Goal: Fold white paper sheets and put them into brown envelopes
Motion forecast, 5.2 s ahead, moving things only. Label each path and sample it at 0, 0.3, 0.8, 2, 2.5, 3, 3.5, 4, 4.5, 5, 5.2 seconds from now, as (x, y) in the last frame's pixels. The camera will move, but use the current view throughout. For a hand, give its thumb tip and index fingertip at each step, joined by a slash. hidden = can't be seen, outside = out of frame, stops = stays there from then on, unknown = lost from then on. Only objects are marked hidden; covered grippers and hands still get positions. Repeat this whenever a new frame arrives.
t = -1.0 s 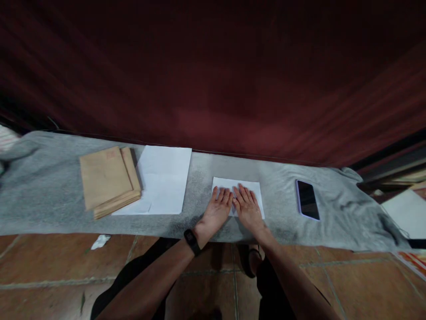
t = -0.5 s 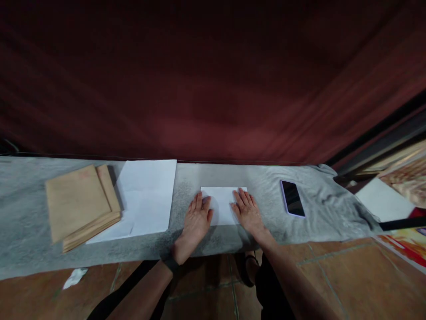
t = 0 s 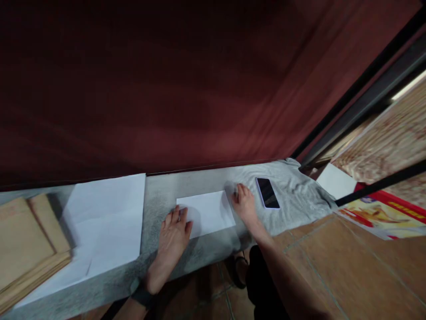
left hand: (187, 221)/(186, 212) (187, 222)/(188, 211) (188, 221)/(188, 211) (189, 222)/(191, 211) (188, 223)/(190, 211) (188, 221)/(185, 210) (188, 220)/(177, 208) (201, 219)/(202, 204) (191, 217)/(181, 205) (184, 218)/(173, 205) (179, 217)/(171, 201)
right hand: (235, 196)/(239, 185) (261, 192)/(274, 192) (260, 192)/(273, 190) (274, 201)/(275, 200) (273, 203)/(277, 200) (273, 199)/(275, 198) (260, 194)/(266, 187) (203, 220)/(202, 205) (219, 207)/(225, 193) (229, 205)/(225, 202) (227, 202)/(223, 204)

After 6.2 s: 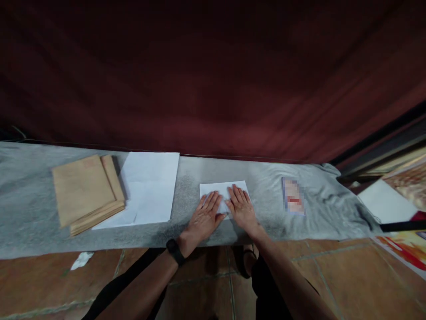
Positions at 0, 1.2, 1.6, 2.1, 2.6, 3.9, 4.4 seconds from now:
folded white paper sheet: (225, 200) (225, 200) (226, 201) (234, 187) (232, 184) (229, 212) (227, 214)
left hand: (224, 215)/(222, 198) (212, 220)/(216, 209) (210, 215)/(212, 203) (213, 205)/(213, 191) (211, 193)/(208, 190) (205, 225)/(226, 220) (206, 235)/(229, 228)
right hand: (229, 203)/(229, 189) (242, 208)/(245, 194) (248, 202)/(249, 195) (255, 199)/(254, 196) (250, 199)/(249, 194) (241, 196)/(235, 190) (225, 213)/(220, 198)

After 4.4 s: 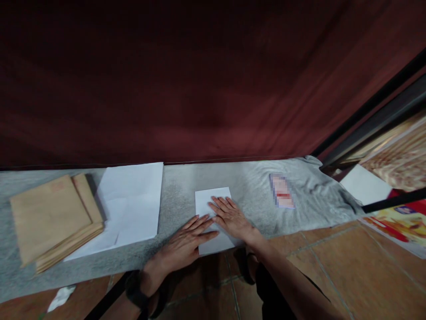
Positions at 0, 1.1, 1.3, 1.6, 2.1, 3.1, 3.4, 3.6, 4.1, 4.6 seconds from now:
folded white paper sheet: (217, 220) (216, 212) (215, 213) (214, 213) (215, 215) (214, 208) (214, 205) stops
left hand: (196, 246)/(219, 235) (201, 238)/(211, 231) (195, 239)/(212, 228) (202, 240)/(210, 232) (196, 243)/(214, 234) (198, 214)/(198, 220) (198, 206)/(197, 211) (197, 204)/(196, 207) (197, 205)/(197, 211) (196, 204)/(194, 206)
right hand: (214, 219)/(209, 205) (232, 232)/(222, 227) (235, 230)/(222, 228) (232, 231)/(223, 228) (234, 233)/(226, 231) (233, 211)/(232, 217) (231, 205)/(231, 209) (230, 202)/(231, 206) (229, 201)/(231, 204) (229, 199)/(232, 200)

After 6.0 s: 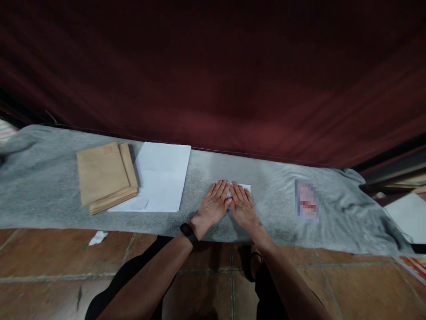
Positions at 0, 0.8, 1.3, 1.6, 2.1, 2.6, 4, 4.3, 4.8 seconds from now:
left hand: (228, 200)/(229, 186) (229, 200)/(226, 185) (223, 198)/(222, 184) (227, 202)/(227, 187) (226, 209)/(225, 193) (227, 203)/(231, 188) (223, 208)/(233, 200) (229, 209)/(233, 194) (229, 218)/(223, 197)
right hand: (233, 200)/(230, 187) (249, 197)/(251, 185) (234, 202)/(235, 188) (239, 202)/(242, 188) (249, 203)/(252, 190) (226, 199)/(228, 185) (250, 196)/(250, 185) (236, 202)/(233, 190) (241, 210)/(246, 194)

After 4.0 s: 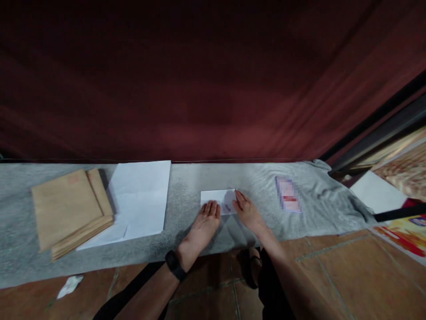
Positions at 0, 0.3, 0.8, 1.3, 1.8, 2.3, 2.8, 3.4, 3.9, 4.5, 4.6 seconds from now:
folded white paper sheet: (218, 203) (219, 202) (219, 203) (219, 206) (219, 207) (219, 202) (219, 203) (217, 189) (210, 189) (211, 204) (211, 204)
left hand: (210, 219)/(219, 208) (216, 219)/(218, 203) (217, 228)/(208, 208) (216, 234)/(213, 214) (212, 227)/(207, 211) (213, 209)/(212, 195) (210, 208)/(205, 194) (221, 205)/(216, 190) (204, 193)/(203, 191) (195, 209)/(193, 194) (195, 209)/(193, 195)
right hand: (235, 201)/(234, 190) (222, 210)/(218, 198) (228, 217)/(231, 200) (217, 233)/(219, 214) (230, 221)/(232, 206) (218, 207)/(219, 195) (234, 199)/(236, 191) (231, 188)/(228, 190) (224, 197)/(223, 197) (230, 202)/(227, 196) (228, 201)/(225, 193)

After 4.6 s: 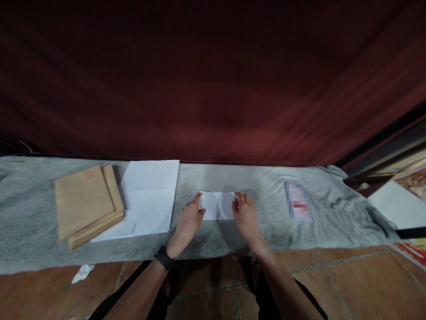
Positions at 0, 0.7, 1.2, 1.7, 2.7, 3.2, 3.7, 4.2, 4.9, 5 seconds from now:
left hand: (201, 210)/(200, 195) (225, 223)/(218, 202) (212, 227)/(202, 207) (213, 230)/(217, 210) (215, 210)/(216, 195) (212, 209)/(205, 194) (212, 209)/(205, 195) (238, 233)/(239, 216) (240, 246)/(238, 224) (239, 244)/(237, 225)
right hand: (234, 204)/(232, 195) (220, 222)/(214, 205) (235, 217)/(234, 202) (217, 227)/(217, 209) (220, 210)/(222, 196) (228, 210)/(234, 195) (223, 218)/(228, 201) (239, 206)/(231, 202) (230, 206)/(229, 193) (230, 205)/(230, 194)

